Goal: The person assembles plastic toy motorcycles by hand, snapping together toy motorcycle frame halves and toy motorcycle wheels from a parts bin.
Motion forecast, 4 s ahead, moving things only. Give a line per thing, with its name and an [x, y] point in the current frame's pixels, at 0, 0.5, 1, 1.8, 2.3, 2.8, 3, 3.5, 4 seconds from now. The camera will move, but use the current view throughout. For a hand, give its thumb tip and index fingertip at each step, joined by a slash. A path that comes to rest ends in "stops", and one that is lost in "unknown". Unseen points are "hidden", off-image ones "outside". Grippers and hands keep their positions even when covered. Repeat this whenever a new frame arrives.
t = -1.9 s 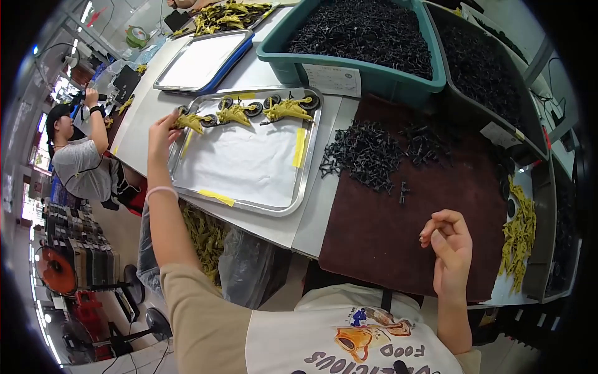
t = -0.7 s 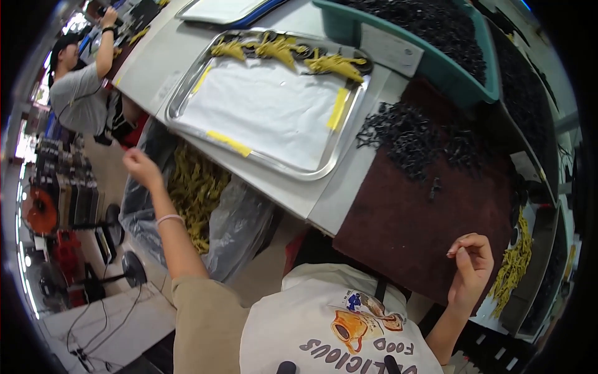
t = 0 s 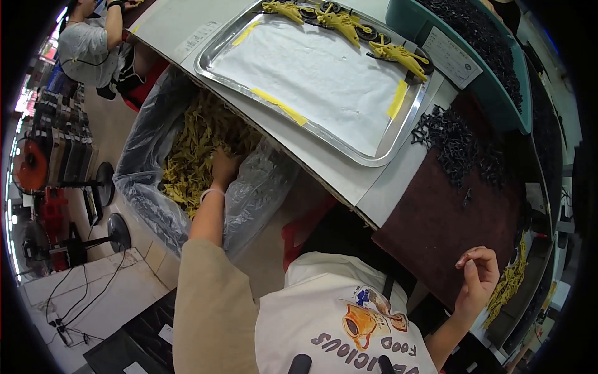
yellow motorcycle frame half: hidden hidden hidden [206, 177] [167, 153] [258, 173] [330, 209] [429, 207] [408, 170]
yellow motorcycle frame half with star sticker: hidden hidden hidden hidden [187, 186] [256, 222] [297, 248] [378, 266] [457, 244]
left hand: [238, 156]/[225, 147] [236, 177]/[233, 169] [210, 170]/[205, 161] [198, 163]/[198, 157] [159, 173]/[166, 167] [240, 199]/[223, 143] [293, 226]/[313, 189] [401, 226]/[404, 174] [388, 197]/[393, 160]
right hand: [469, 261]/[471, 256] [464, 264]/[466, 258] [462, 259]/[463, 254] [458, 257]/[459, 252] [453, 260]/[454, 254] [440, 268]/[441, 257] [433, 266]/[434, 251] [410, 273]/[406, 246] [470, 273]/[475, 260]

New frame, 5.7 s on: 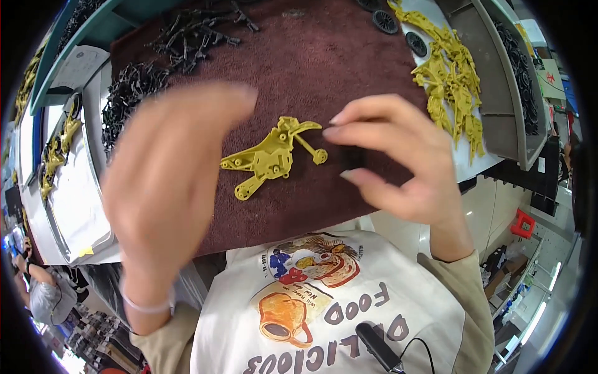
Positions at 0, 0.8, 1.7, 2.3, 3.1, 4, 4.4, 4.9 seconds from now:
yellow motorcycle frame half with star sticker: [268, 157] [268, 157] [268, 157] [268, 157] [282, 148] [288, 149] stops
black toy wheel: hidden [239, 207] [237, 188] [232, 200] hidden hidden hidden hidden
black toy wheel: [355, 157] [311, 163] [311, 161] [307, 164] stops
black toy handlebar: [176, 132] [176, 132] [176, 132] [176, 132] [281, 113] [251, 136] [252, 131] [252, 130]
left hand: [233, 108]/[247, 82] [255, 227]/[256, 218] [252, 214]/[237, 192] [146, 146]/[139, 130] [285, 176]/[263, 139] [286, 172]/[257, 142] [287, 172]/[258, 141] [284, 165]/[258, 139]
right hand: [364, 172]/[344, 135] [322, 180]/[314, 152] [322, 183]/[313, 151] [223, 106]/[200, 94] [302, 106]/[290, 93] [279, 114]/[274, 107] [278, 113]/[275, 108] [292, 96]/[279, 99]

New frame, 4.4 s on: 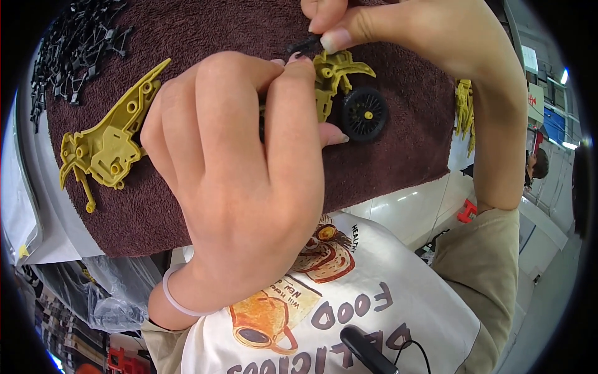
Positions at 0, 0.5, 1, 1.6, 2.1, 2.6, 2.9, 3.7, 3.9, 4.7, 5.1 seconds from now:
yellow motorcycle frame half with star sticker: [325, 89] [323, 85] [331, 87] [328, 82] [315, 74] [308, 76] [299, 78] [310, 73] [303, 67] [313, 100] [328, 111]
black toy wheel: hidden hidden hidden hidden hidden hidden hidden hidden [281, 157] [307, 227] [317, 233]
black toy handlebar: [305, 44] [300, 43] [308, 54] hidden hidden hidden hidden [318, 30] [304, 7] [289, 6] [306, 14]
small black toy kickstand: hidden hidden hidden hidden hidden hidden hidden hidden hidden [395, 146] [422, 159]
left hand: [310, 123]/[294, 65] [308, 113]/[295, 62] [319, 129]/[298, 74] [320, 134]/[299, 68] [317, 121]/[293, 56] [307, 107]/[283, 56] [303, 104]/[271, 58] [330, 105]/[271, 85] [318, 90]/[264, 88] [342, 122]/[319, 106] [359, 135]/[328, 116]
right hand: [342, 35]/[349, 25] [364, 23]/[360, 17] [339, 45]/[328, 23] outside [144, 11]/outside [137, 12]/outside [103, 35]/[107, 18] unknown

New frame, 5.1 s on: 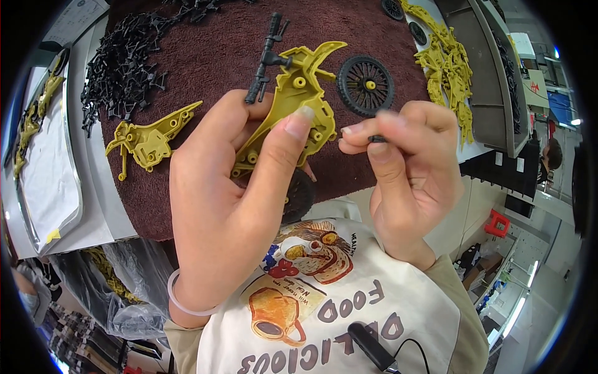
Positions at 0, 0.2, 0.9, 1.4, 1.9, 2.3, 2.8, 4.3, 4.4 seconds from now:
yellow motorcycle frame half: [149, 143] [149, 143] [149, 143] [149, 143] [149, 143] [149, 143] [157, 156] [301, 107] [305, 110]
yellow motorcycle frame half with star sticker: [294, 114] [293, 112] [308, 115] [301, 111] [308, 117] [306, 121] [310, 112] stops
black toy wheel: [294, 196] [294, 196] [304, 197] [296, 194] [287, 190] [280, 165] [275, 145] stops
black toy wheel: [366, 85] [366, 85] [366, 85] [366, 85] [366, 112] [364, 133] [360, 124] stops
black toy handlebar: [267, 58] [264, 56] [281, 59] [275, 59] [300, 65] [329, 74] stops
small black toy kickstand: [377, 138] [362, 143] [347, 142] [336, 139] [338, 162] [326, 161] [328, 146] stops
left hand: [302, 119]/[293, 117] [299, 120]/[292, 113] [305, 129]/[294, 116] [298, 121]/[291, 111] [306, 126]/[292, 128] [301, 118]/[273, 101] [170, 174]/[154, 132] [304, 138]/[288, 127] [305, 139]/[289, 124]
right hand: [374, 142]/[386, 120] [364, 149]/[376, 136] [332, 151]/[344, 148] [327, 148]/[331, 150] [366, 105]/[355, 68] [355, 132]/[351, 87] [375, 108]/[381, 78] [363, 157]/[347, 79] [364, 154]/[347, 81]

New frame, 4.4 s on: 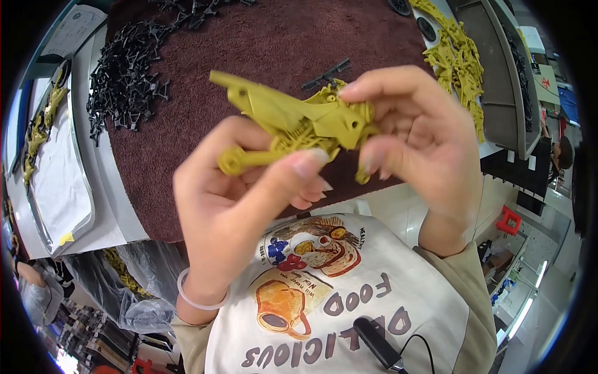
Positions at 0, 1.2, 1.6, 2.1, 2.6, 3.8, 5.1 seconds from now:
yellow motorcycle frame half: [304, 122] [310, 120] [308, 121] [313, 120] [314, 120] [328, 192] [320, 198]
yellow motorcycle frame half with star sticker: [327, 92] hidden hidden hidden hidden [338, 157] [335, 165]
black toy wheel: [279, 152] [279, 152] [279, 152] [279, 152] hidden [267, 194] [258, 188]
black toy wheel: [364, 129] [364, 129] [364, 129] [364, 129] hidden [419, 153] [415, 181]
black toy handlebar: [327, 74] [327, 74] [327, 74] [327, 74] [316, 85] hidden hidden
small black toy kickstand: [332, 151] [332, 151] [332, 151] [332, 151] [326, 157] [296, 144] [298, 140]
left hand: [303, 152]/[289, 135] [265, 150]/[269, 106] [272, 153]/[274, 110] [276, 150]/[277, 111] [282, 150]/[282, 119] [291, 204]/[259, 160] [285, 185]/[256, 157]
right hand: [363, 169]/[347, 88] [340, 110]/[334, 83] [336, 122]/[343, 93] [343, 118]/[351, 96] [335, 114]/[349, 57] [355, 190]/[371, 129] [339, 194]/[371, 146]

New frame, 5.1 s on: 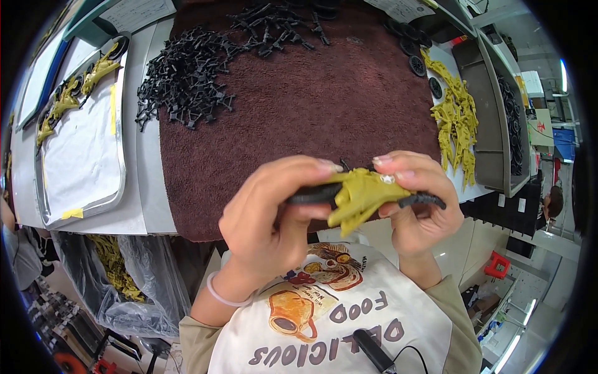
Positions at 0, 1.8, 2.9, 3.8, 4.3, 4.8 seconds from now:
yellow motorcycle frame half: [360, 206] [325, 141] [332, 143] [334, 144] [332, 145] [339, 139]
black toy wheel: [313, 194] [299, 158] [305, 165] [307, 165] [307, 160] [311, 160]
black toy wheel: [422, 200] hidden [366, 155] [368, 153] [367, 156] [374, 150]
black toy handlebar: hidden hidden hidden [341, 116] [350, 106] [347, 110]
left hand: [332, 196]/[322, 169] [291, 168]/[291, 119] [294, 155]/[296, 128] [299, 177]/[303, 130] [299, 172]/[304, 131] [309, 164]/[311, 131]
right hand: [369, 207]/[397, 173] [326, 163]/[311, 125] [355, 171]/[341, 138] [347, 161]/[330, 128] [347, 159]/[329, 129] [366, 140]/[375, 97]

